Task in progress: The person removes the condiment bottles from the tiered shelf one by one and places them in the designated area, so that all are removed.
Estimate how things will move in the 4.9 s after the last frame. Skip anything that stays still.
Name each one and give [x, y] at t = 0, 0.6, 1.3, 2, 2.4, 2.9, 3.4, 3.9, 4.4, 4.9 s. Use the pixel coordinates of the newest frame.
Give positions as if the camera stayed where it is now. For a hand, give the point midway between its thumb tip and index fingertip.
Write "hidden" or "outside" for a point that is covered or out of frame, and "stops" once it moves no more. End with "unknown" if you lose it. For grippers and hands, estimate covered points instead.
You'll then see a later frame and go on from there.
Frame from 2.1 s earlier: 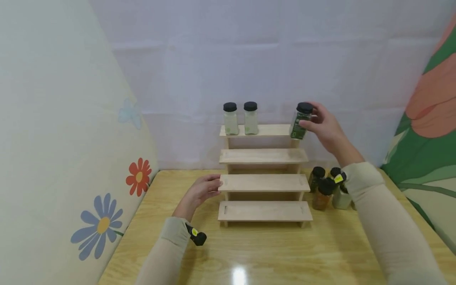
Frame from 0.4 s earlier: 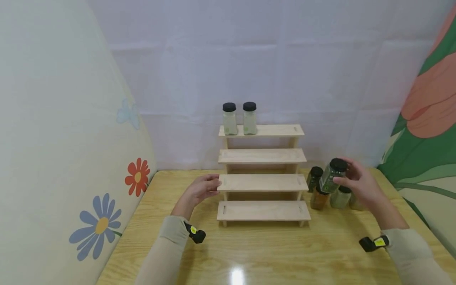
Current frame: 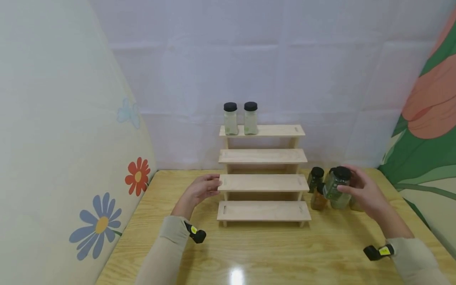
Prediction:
green herb jar with black lid: [336, 184] [337, 196] [336, 205] [332, 213] [330, 216] stops
right hand: [321, 176] [322, 188] [321, 198] [316, 205] [315, 206] [314, 209] [314, 208] [318, 189] [307, 165] [295, 148]

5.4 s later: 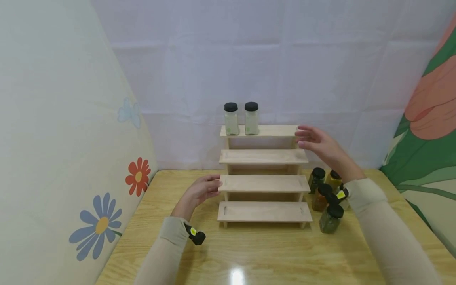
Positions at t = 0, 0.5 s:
right hand: [281, 135] [267, 124]

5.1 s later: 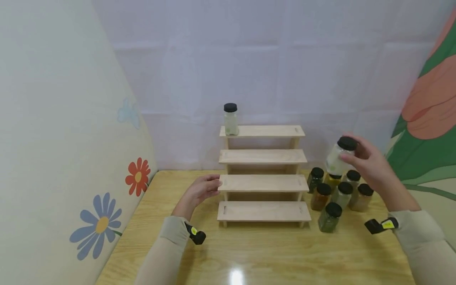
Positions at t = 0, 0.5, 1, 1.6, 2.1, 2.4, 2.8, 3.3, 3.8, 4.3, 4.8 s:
white spice jar with black lid: [340, 156] [353, 170] [360, 179] [363, 190] [361, 198] [359, 202] [356, 206] [355, 211] [355, 213] stops
right hand: [325, 145] [338, 159] [346, 169] [349, 180] [347, 189] [344, 194] [341, 197] [339, 202] [339, 206] stops

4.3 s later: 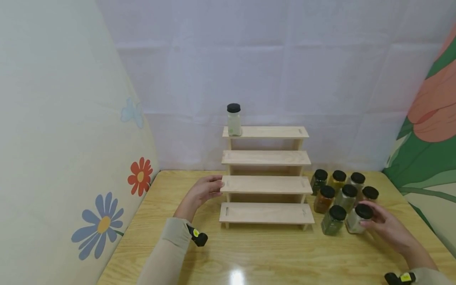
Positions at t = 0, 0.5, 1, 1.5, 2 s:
right hand: [342, 210] [342, 210] [345, 178] [320, 150] [300, 135]

